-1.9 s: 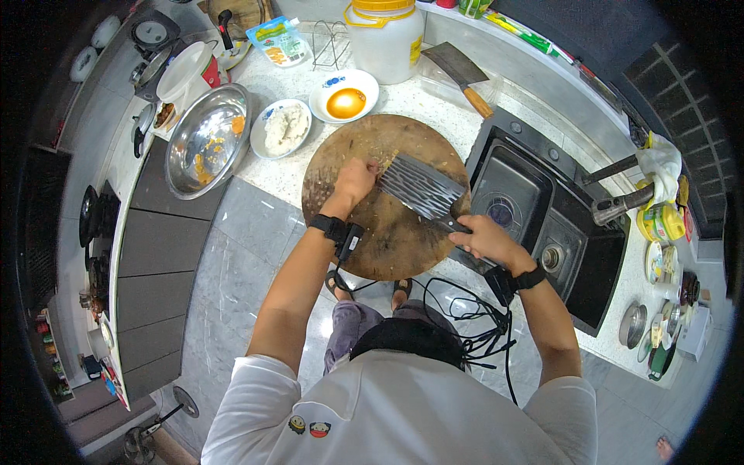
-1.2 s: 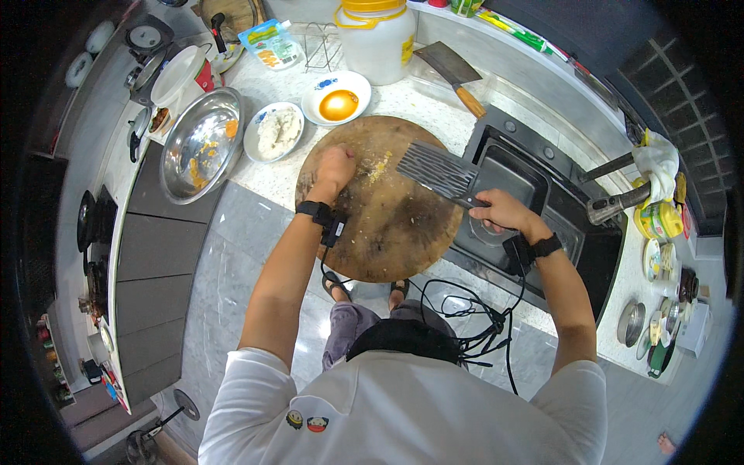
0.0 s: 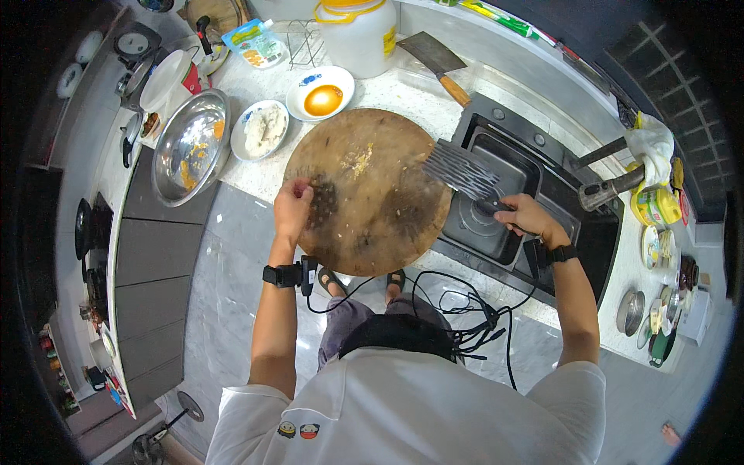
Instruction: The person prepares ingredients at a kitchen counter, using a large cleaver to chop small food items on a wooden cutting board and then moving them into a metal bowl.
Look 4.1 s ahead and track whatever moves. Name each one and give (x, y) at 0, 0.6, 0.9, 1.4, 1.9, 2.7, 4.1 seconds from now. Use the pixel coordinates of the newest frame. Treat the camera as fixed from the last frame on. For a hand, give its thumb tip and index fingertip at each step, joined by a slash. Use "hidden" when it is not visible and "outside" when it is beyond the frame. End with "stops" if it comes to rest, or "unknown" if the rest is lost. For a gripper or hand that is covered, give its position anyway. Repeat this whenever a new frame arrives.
patterned steel cleaver with black handle: (467, 176) (433, 162) (413, 160) (455, 212) (444, 224) (409, 181) (438, 180)
left hand: (308, 188)/(305, 181) (279, 208)/(276, 203) (284, 211)/(282, 206) (343, 226)/(338, 221) (337, 237)/(333, 234) (336, 237)/(332, 234) (279, 227)/(277, 224)
right hand: (497, 215)/(500, 217) (470, 197)/(474, 196) (454, 192)/(461, 192) (493, 260)/(494, 246) (479, 269)/(482, 255) (443, 220)/(451, 220) (473, 220)/(481, 221)

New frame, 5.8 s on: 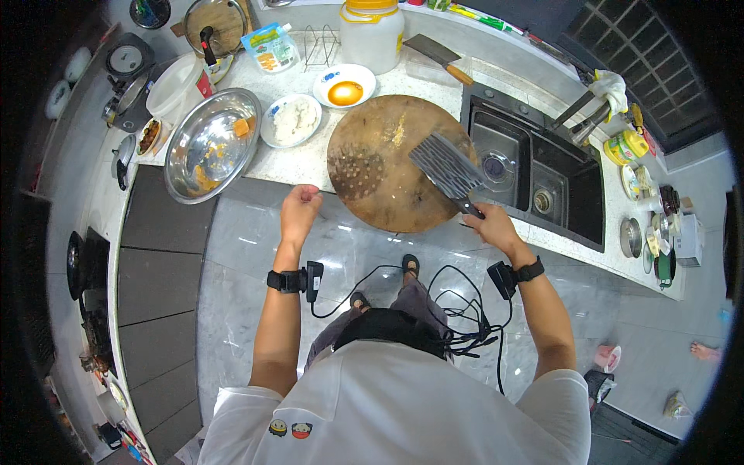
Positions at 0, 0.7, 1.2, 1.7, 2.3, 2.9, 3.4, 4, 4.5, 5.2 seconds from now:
patterned steel cleaver with black handle: (449, 170) (437, 113) (430, 111) (424, 120) (418, 129) (415, 116) (431, 109) (438, 140) (432, 144) (420, 144)
small pile of minced ginger: (398, 131) (395, 136) (393, 138) (391, 143) (388, 149) stops
left hand: (320, 194)/(316, 190) (389, 161)/(375, 157) (390, 158)/(379, 154) (387, 158)/(377, 154) (382, 158)/(374, 154) (369, 149)/(366, 144) (374, 158)/(369, 150) (387, 155)/(376, 143) stops
right hand: (466, 219)/(472, 219) (463, 149)/(466, 143) (459, 143)/(461, 134) (459, 148)/(460, 138) (459, 156)/(459, 144) (450, 144)/(451, 134) (465, 144)/(462, 136) (475, 159)/(460, 166) (467, 161)/(457, 168) (453, 158)/(448, 165)

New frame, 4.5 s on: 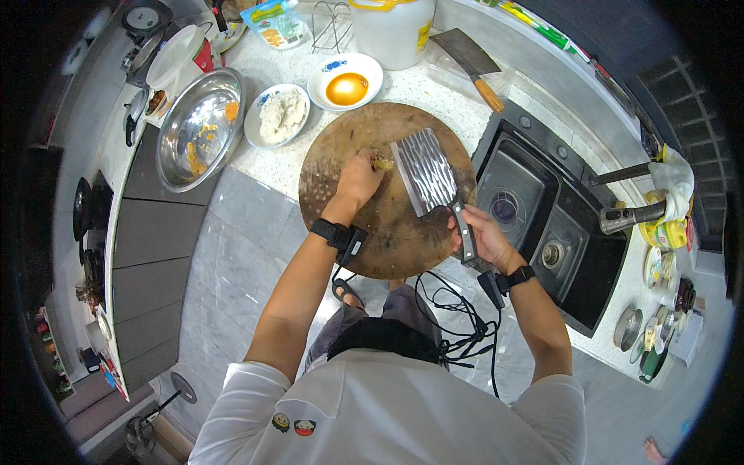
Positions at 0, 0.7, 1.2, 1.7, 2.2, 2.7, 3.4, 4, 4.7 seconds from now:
patterned steel cleaver with black handle: (429, 177) (414, 173) (406, 176) (397, 175) (280, 153) (217, 114) (251, 121) (456, 139) (423, 166)
small pile of minced ginger: (381, 164) (380, 163) (374, 164) (367, 157) (274, 132) (206, 138) hidden hidden hidden
left hand: (381, 170)/(371, 155) (378, 172)/(373, 158) (373, 169)/(368, 158) (367, 161)/(361, 154) (265, 137)/(263, 126) (196, 144)/(197, 138) (206, 123)/(209, 116) (347, 160)/(347, 152) (358, 158)/(360, 154)
right hand: (464, 209)/(451, 212) (448, 201)/(441, 206) (440, 201)/(428, 205) (431, 205)/(415, 211) (302, 185)/(293, 194) (216, 137)/(227, 140) (261, 159)/(265, 168) (478, 190)/(473, 192) (462, 197)/(458, 203)

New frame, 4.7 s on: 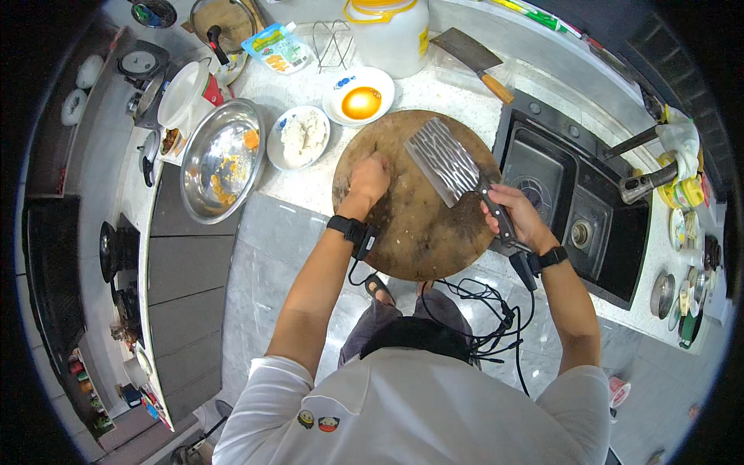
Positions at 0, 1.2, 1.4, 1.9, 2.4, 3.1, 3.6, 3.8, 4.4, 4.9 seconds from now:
patterned steel cleaver with black handle: (449, 166) (427, 151) stops
left hand: (384, 169)/(384, 164) (378, 172)/(378, 171) (375, 174)/(373, 175) (357, 188)/(356, 185) (316, 219)/(316, 218) (310, 221)/(309, 218) (295, 202)/(296, 199) (256, 203)/(257, 199) (216, 177)/(207, 162) (260, 135)/(256, 136)
right hand: (490, 190)/(487, 197) (468, 185)/(465, 167) (468, 188)/(465, 171) (459, 107)/(460, 109) (445, 96)/(446, 101) (443, 96)/(444, 98) (434, 120)/(436, 124) (340, 148)/(345, 152) (241, 154)/(237, 146) (397, 190)/(402, 189)

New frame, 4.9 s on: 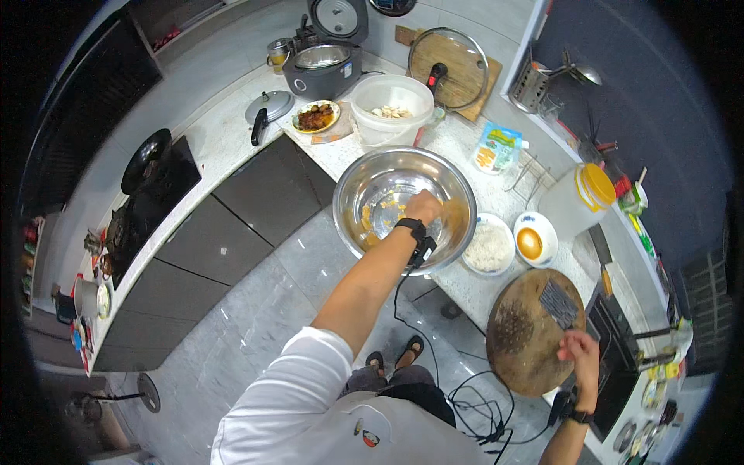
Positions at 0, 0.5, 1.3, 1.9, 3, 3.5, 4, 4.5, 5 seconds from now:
patterned steel cleaver with black handle: (560, 308) (560, 308) (560, 308) (560, 307) (600, 306) (573, 310) stops
orange-yellow chunk of ginger: hidden hidden (434, 174) (536, 298) stops
left hand: (439, 207)/(426, 202) (442, 209)/(428, 206) (443, 179)/(438, 172) (543, 311)/(539, 300) (550, 312)/(544, 294) (546, 313)/(541, 296) (546, 314)/(541, 298) stops
right hand: (571, 337)/(567, 335) (585, 353)/(579, 351) (579, 373)/(582, 367) (568, 341)/(570, 329) (583, 352)/(583, 342) (570, 345)/(575, 338) stops

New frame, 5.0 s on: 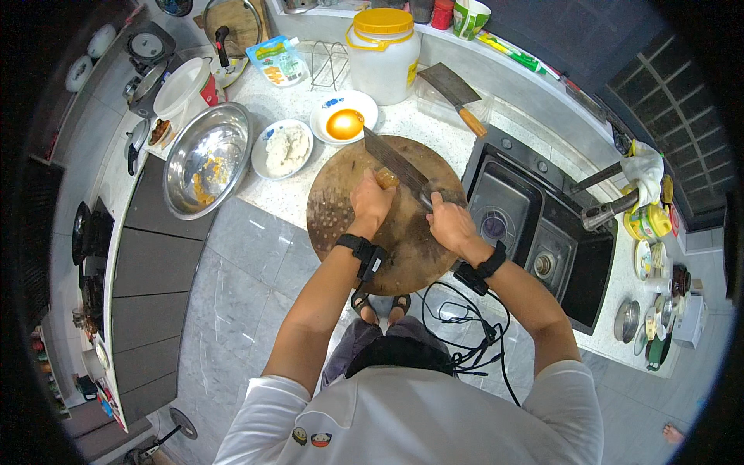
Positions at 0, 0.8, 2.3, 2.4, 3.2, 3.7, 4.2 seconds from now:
patterned steel cleaver with black handle: (400, 167) (399, 169) (404, 160) (408, 158) (416, 158) (396, 173) (403, 166)

